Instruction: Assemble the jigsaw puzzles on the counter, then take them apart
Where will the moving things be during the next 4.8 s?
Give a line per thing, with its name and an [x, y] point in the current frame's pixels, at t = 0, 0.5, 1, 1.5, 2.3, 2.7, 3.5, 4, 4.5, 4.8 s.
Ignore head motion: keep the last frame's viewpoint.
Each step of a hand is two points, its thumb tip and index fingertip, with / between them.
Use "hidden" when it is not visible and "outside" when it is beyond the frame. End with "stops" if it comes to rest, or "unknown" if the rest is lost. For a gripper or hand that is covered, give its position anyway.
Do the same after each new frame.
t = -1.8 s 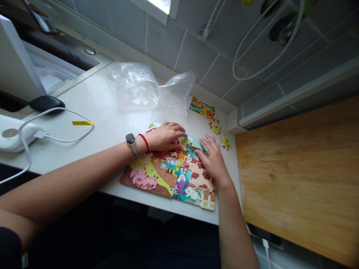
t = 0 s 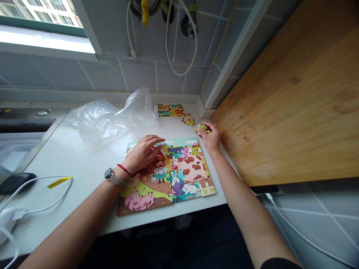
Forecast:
yellow-green jigsaw piece: [202, 129] [179, 145] [178, 147] [180, 151] [181, 151] [183, 152] [184, 152] [172, 154] [159, 155] [159, 154]
left hand: [163, 146]/[166, 142] [167, 151]/[169, 142] [166, 150]/[168, 148] [158, 144]/[162, 140] [173, 163]/[180, 158] [180, 172]/[188, 158] [185, 173]/[190, 158] [186, 156]/[189, 150] [152, 158]/[157, 146] [155, 158]/[156, 150]
right hand: [200, 127]/[201, 123] [183, 140]/[186, 137] [180, 142]/[181, 140] [187, 133]/[183, 129] [191, 129]/[188, 131] [189, 131]/[186, 133] [188, 131]/[185, 134] [209, 123]/[205, 125] stops

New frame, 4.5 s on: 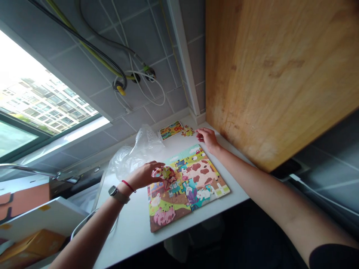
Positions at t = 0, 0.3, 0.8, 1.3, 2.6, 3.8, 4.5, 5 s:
yellow-green jigsaw piece: [166, 173] [167, 171] [174, 167] [177, 166] [181, 164] hidden hidden hidden
left hand: [163, 177]/[165, 165] [167, 176]/[167, 168] [177, 168]/[172, 164] [177, 171]/[175, 165] [182, 172]/[183, 164] [181, 171]/[185, 167] [180, 171]/[184, 166] [177, 171]/[181, 165]
right hand: [197, 130]/[196, 133] [197, 131]/[196, 133] [195, 131]/[195, 134] [193, 134]/[192, 137] stops

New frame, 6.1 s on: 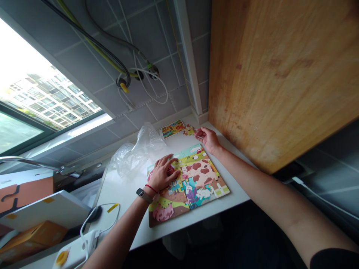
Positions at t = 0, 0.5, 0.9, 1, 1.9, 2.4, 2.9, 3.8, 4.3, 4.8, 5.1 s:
yellow and pink jigsaw piece: [190, 131] [190, 131] [190, 131] [190, 131] [192, 130] [188, 134] [165, 146] [175, 167] [182, 181] [187, 185] [184, 184]
jigsaw piece with white fence: hidden hidden hidden hidden hidden [198, 130] [193, 131] [192, 143] stops
left hand: [178, 171]/[177, 160] [179, 151]/[179, 147] [189, 135]/[188, 124] [189, 135]/[188, 124] [190, 134]/[190, 126] [191, 134]/[187, 132] [164, 146]/[164, 150] [166, 167]/[171, 168] [166, 164]/[170, 165] stops
right hand: [200, 127]/[199, 130] [202, 127]/[200, 129] [201, 126]/[199, 129] [200, 126]/[199, 129] [201, 127]/[200, 128] [194, 132]/[197, 126] [194, 132]/[196, 127] [184, 153]/[187, 147] [180, 179]/[185, 174] [189, 189]/[194, 179] [187, 191]/[192, 186]

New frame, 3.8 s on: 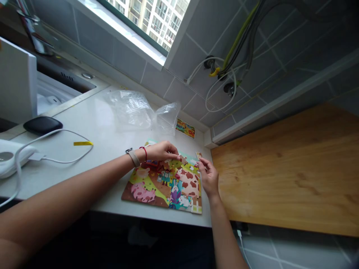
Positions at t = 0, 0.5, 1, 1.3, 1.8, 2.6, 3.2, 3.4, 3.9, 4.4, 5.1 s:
yellow and pink jigsaw piece: [184, 164] [180, 179] [177, 184] [175, 182] stops
jigsaw piece with grass and fence: hidden hidden hidden hidden hidden hidden [168, 160] [168, 160] [169, 159] [191, 173] [187, 188]
left hand: [180, 159]/[176, 161] [180, 156]/[179, 158] [177, 152]/[177, 154] [176, 155]/[176, 156] [176, 156]/[177, 156] [177, 155]/[176, 157] [179, 141]/[178, 154] [176, 136]/[178, 152] [176, 133]/[178, 139] [180, 145]/[177, 148] [181, 148]/[177, 150]
right hand: [199, 161]/[198, 157] [186, 179]/[184, 176] [182, 190]/[185, 183] [179, 191]/[180, 188] [172, 196]/[170, 182] [173, 193]/[169, 184] [185, 194]/[184, 182] [189, 181]/[185, 175] [173, 164]/[170, 161] [195, 179]/[192, 176] [184, 198]/[183, 182]

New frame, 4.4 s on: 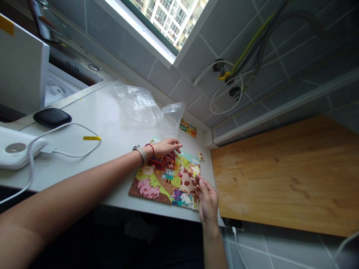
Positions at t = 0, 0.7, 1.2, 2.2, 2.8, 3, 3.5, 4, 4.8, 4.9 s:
jigsaw piece with grass and fence: [195, 173] [190, 186] [189, 193] [177, 195] stops
jigsaw piece with white fence: [200, 156] [200, 156] [200, 156] [200, 156] [200, 156] [200, 156] [200, 156] [201, 157] [205, 161] [208, 164]
right hand: [198, 179]/[195, 175] [186, 196]/[186, 180] [187, 199]/[188, 187] [176, 207]/[172, 199] [177, 206]/[170, 202] [178, 206]/[170, 203] [180, 208]/[174, 203] [200, 158]/[204, 154] [209, 157]/[210, 158] [212, 160]/[213, 160]

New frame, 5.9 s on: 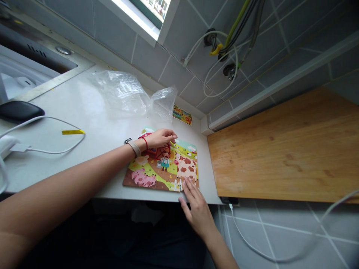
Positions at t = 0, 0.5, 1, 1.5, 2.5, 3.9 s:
left hand: [180, 138]/[177, 140] [180, 139]/[177, 141] [179, 138]/[177, 140] [179, 127]/[179, 135] [128, 185]/[134, 165] [130, 184]/[135, 163]
right hand: [183, 198]/[180, 181] [178, 205]/[178, 182] [180, 202]/[179, 184] [178, 204]/[180, 183] [194, 209]/[201, 196] [202, 208]/[197, 196]

